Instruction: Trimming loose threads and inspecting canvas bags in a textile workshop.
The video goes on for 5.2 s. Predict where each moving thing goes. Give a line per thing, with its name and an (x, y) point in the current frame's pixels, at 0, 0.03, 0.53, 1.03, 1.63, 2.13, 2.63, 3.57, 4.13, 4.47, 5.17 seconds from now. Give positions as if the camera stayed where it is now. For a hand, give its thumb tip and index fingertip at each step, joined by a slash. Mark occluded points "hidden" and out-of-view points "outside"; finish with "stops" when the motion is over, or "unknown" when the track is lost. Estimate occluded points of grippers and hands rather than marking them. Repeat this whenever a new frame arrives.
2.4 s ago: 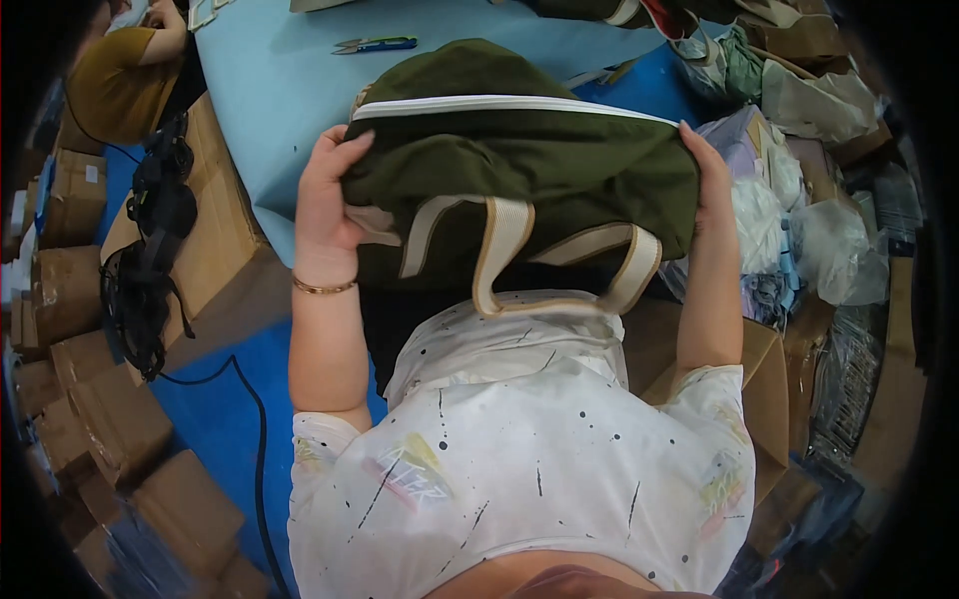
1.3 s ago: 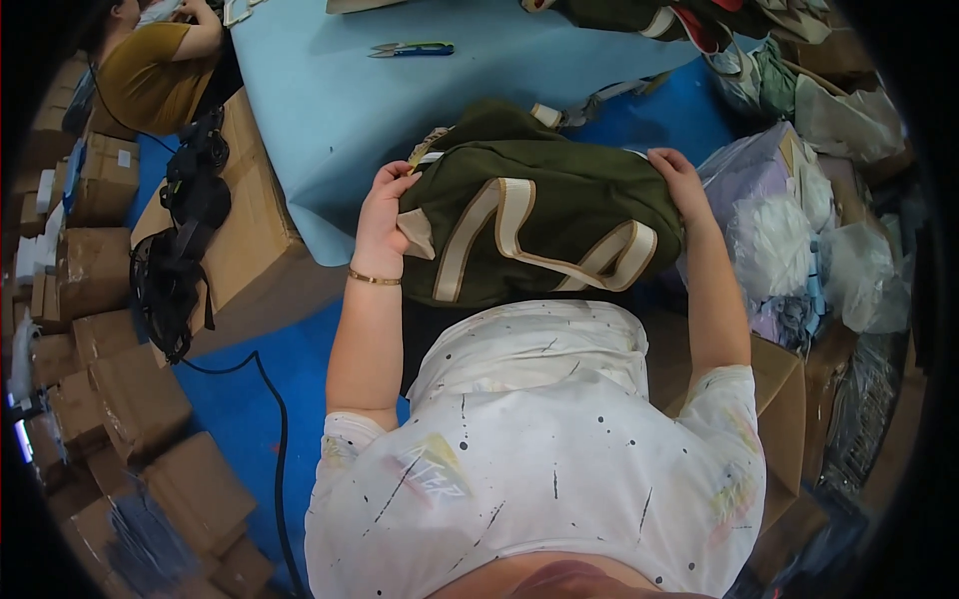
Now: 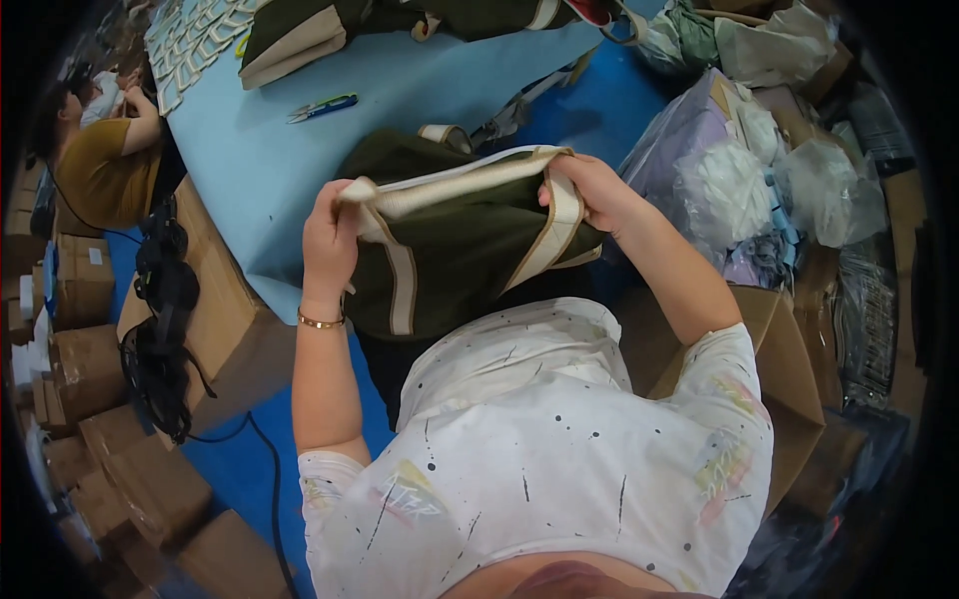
olive canvas bag with cream straps: (457, 232) (455, 232) (454, 231) (459, 234) (458, 237) (455, 235) (435, 227) (411, 236) (418, 228) (414, 230) (431, 256)
blue and green thread snips: (324, 108) (324, 108) (324, 108) (324, 108) (324, 108) (324, 108) (324, 108) (398, 162) (471, 259) (469, 257) (338, 78)
left hand: (354, 202)/(361, 190) (359, 199)/(368, 189) (370, 194)/(395, 204) (402, 238)/(394, 196) (415, 239)/(399, 197) (429, 256)/(416, 204) (438, 257)/(436, 242) (395, 243)/(401, 237) (421, 244)/(428, 240) (419, 246)/(426, 241) (403, 340)/(382, 297)
right hand: (550, 161)/(530, 167) (551, 161)/(532, 169) (550, 171)/(537, 191) (555, 185)/(540, 197) (554, 199)/(540, 212) (559, 199)/(550, 213) (472, 140)/(464, 118) (396, 155)/(392, 151) (485, 273)/(459, 239) (486, 265)/(462, 238) (345, 84)/(336, 64)

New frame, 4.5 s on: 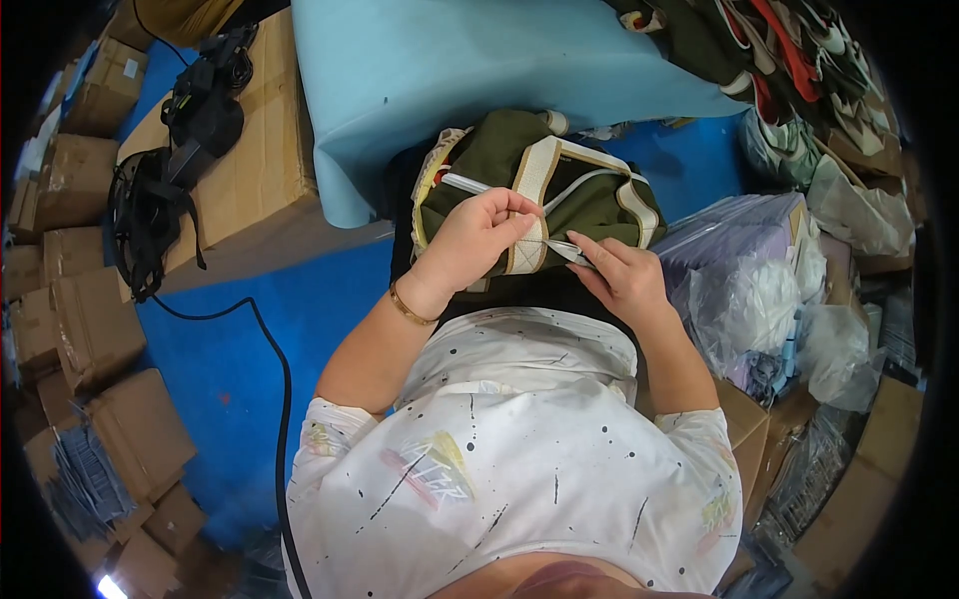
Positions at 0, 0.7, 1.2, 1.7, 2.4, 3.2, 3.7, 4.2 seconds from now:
olive canvas bag with cream straps: (532, 198) (541, 235) (529, 256) (514, 259) (583, 206) (544, 224) (546, 222) (543, 231)
blue and green thread snips: (578, 256) (518, 3) (527, 14) (527, 14) (527, 14) (527, 14) (527, 14) hidden
left hand: (532, 217)/(536, 214) (473, 305)/(470, 249) (433, 300)/(425, 237) (380, 247)/(381, 198) (387, 234)/(395, 215) (528, 291)/(514, 271) (453, 283)/(457, 280) (483, 383)/(504, 375)
right hand: (579, 268)/(576, 233) (519, 12)/outside (574, 79)/(576, 63) (616, 236)/(598, 221) (750, 204)/(743, 186) (598, 311)/(612, 253) (621, 351)/(621, 346) (596, 358)/(593, 342)

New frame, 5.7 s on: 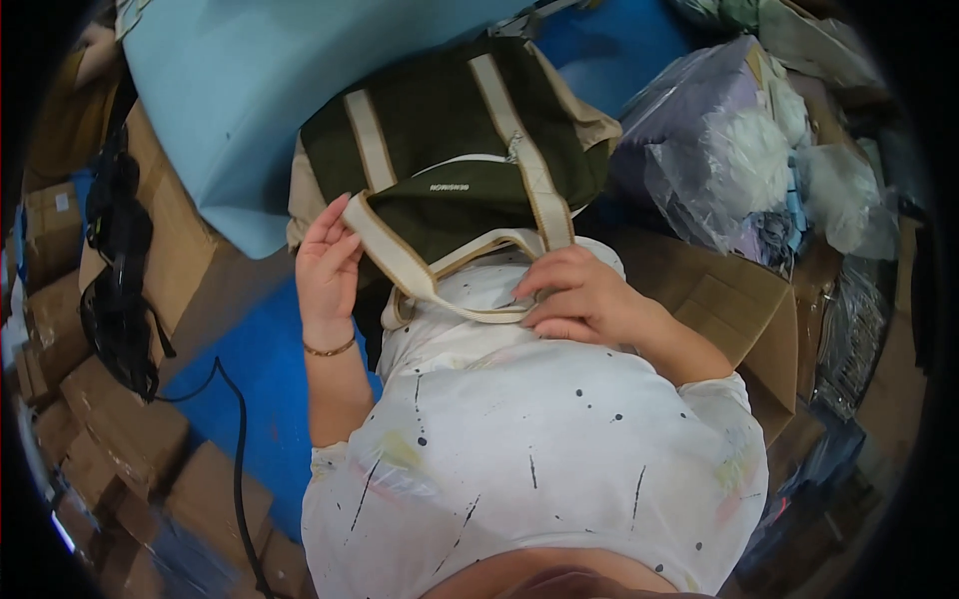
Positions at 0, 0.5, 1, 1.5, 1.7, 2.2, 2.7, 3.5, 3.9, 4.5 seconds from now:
olive canvas bag with cream straps: (453, 168) (450, 166) (455, 164) (443, 165) (441, 161) (432, 163) (429, 162) (422, 170) (420, 173) (444, 162)
blue and green thread snips: hidden hidden hidden hidden hidden hidden hidden outside (517, 129) (531, 259)
left hand: (353, 237)/(346, 198) (290, 199)/(284, 179) (351, 175)/(328, 158) (491, 253)/(495, 233) (488, 251)/(497, 241) (492, 248)/(498, 237) (498, 250)/(498, 229) (469, 226)/(472, 227) (480, 235)/(482, 234) (489, 228)/(491, 228)
right hand: (543, 320)/(537, 303) (599, 108)/(595, 98) (545, 101)/(549, 84) (520, 232)/(514, 229) (516, 239)/(500, 224) (503, 229)/(495, 223) (507, 216)/(503, 210) outside (526, 147)/(515, 126) (544, 280)/(545, 243)

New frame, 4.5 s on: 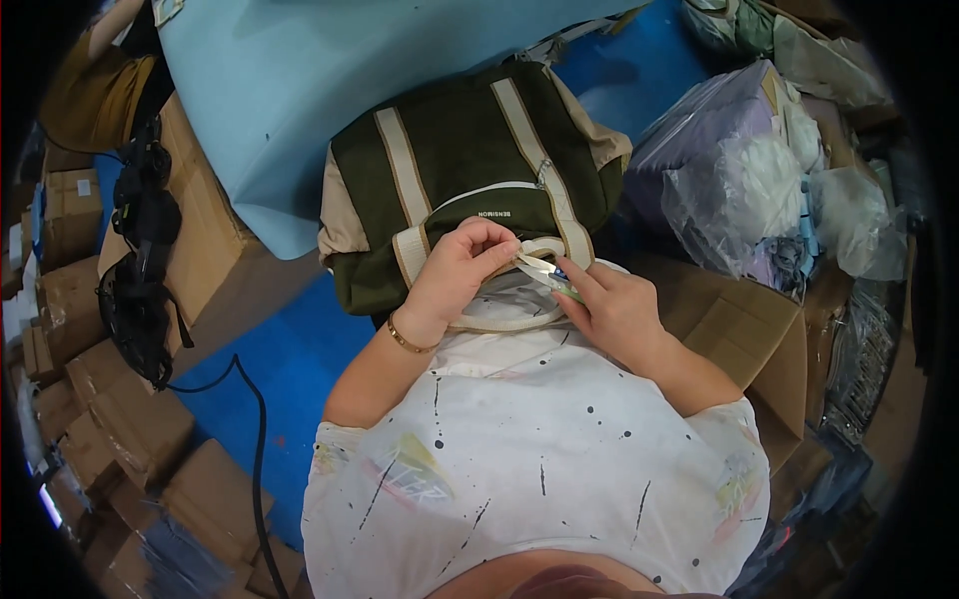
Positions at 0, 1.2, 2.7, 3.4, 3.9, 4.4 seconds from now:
olive canvas bag with cream straps: (472, 180) (425, 195) (491, 199) (472, 207) (472, 210) (496, 220)
blue and green thread snips: (551, 276) hidden (318, 14) stops
left hand: (512, 244)/(514, 245) (305, 290)/(304, 292) (377, 237)/(369, 209) (409, 282)/(424, 253) (364, 234)/(376, 224) (386, 219)/(390, 178)
right hand: (563, 296)/(565, 261) (322, 15)/outside (639, 145)/(629, 148) (573, 137)/(577, 92) (542, 108)/(544, 85) (527, 310)/(508, 304)

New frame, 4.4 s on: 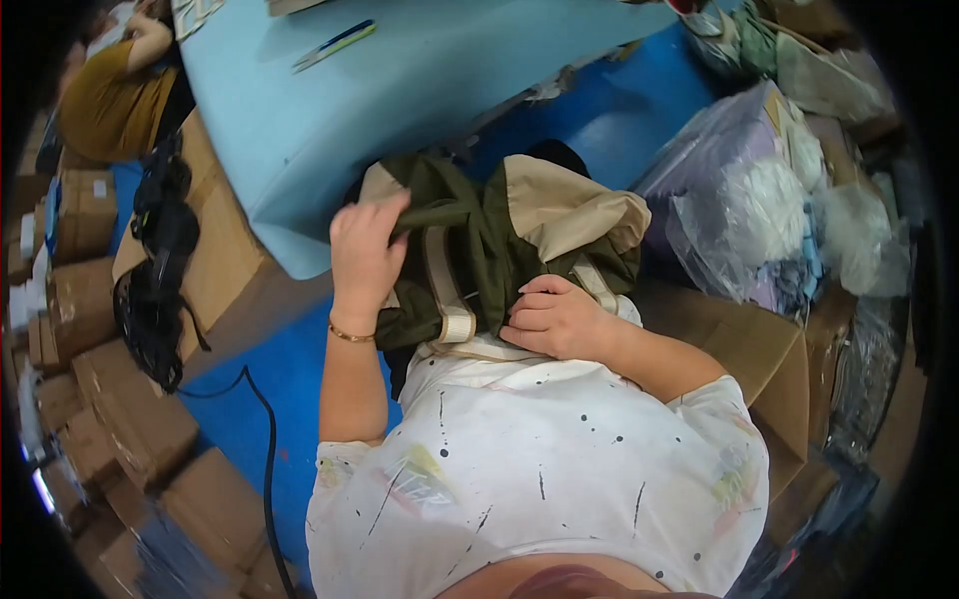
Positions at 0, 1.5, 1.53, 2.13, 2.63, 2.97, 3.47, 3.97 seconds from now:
olive canvas bag with cream straps: (502, 247) (504, 249) (505, 249) (498, 255) (490, 260) (489, 258) (475, 233) (475, 214)
left hand: (398, 243)/(403, 204) (360, 250)/(366, 245) (358, 252)/(365, 248) (346, 293)/(353, 311) (356, 286)/(359, 296) (392, 290)/(377, 301) (378, 279)/(340, 259) (372, 270)/(352, 248)
right hand: (530, 333)/(512, 328) (655, 205)/(649, 222) (657, 203)/(650, 219) (662, 205)/(655, 220) (668, 231)/(665, 242) (661, 226)/(666, 227) (571, 285)/(553, 247) (498, 286)/(464, 236)

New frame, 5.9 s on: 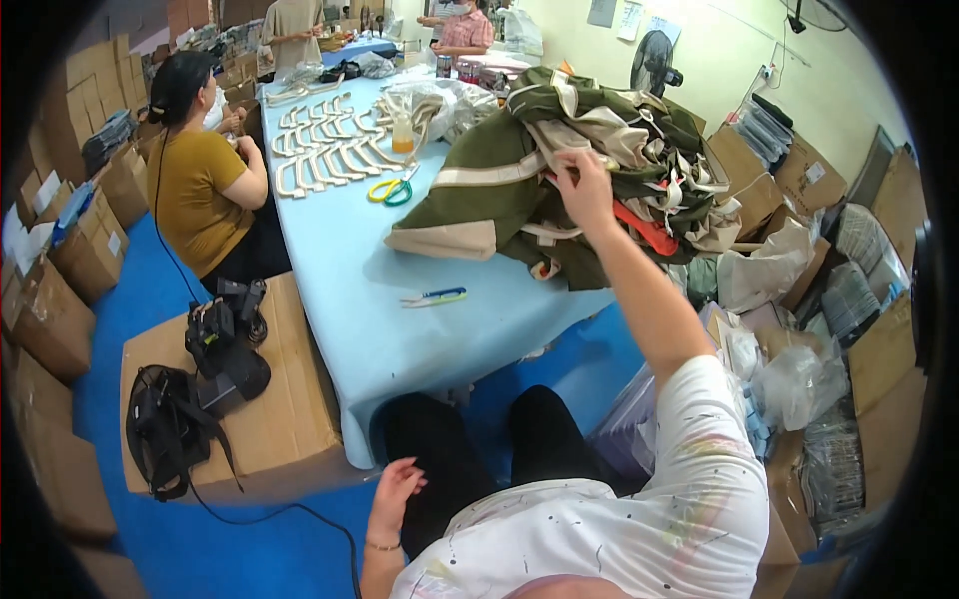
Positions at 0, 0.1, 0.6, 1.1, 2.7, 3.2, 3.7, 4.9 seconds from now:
olive canvas bag with cream straps: (581, 123) (579, 115) (571, 114) (323, 131) (337, 407) (397, 410) (390, 426) (425, 442)
left hand: (424, 473)/(424, 458) (400, 497)/(397, 482) (409, 498)/(407, 485) (339, 449)/(336, 396) (280, 538)/(273, 495) (433, 521)/(414, 483) (409, 534)/(399, 507) (473, 437)/(436, 399)
right hand: (562, 182)/(564, 168) (575, 130)/(582, 106) (613, 87)/(618, 83) (508, 6)/outside (469, 315)/(458, 305) (806, 453)/(830, 453) (512, 386)/(504, 349) (484, 383)/(457, 374)

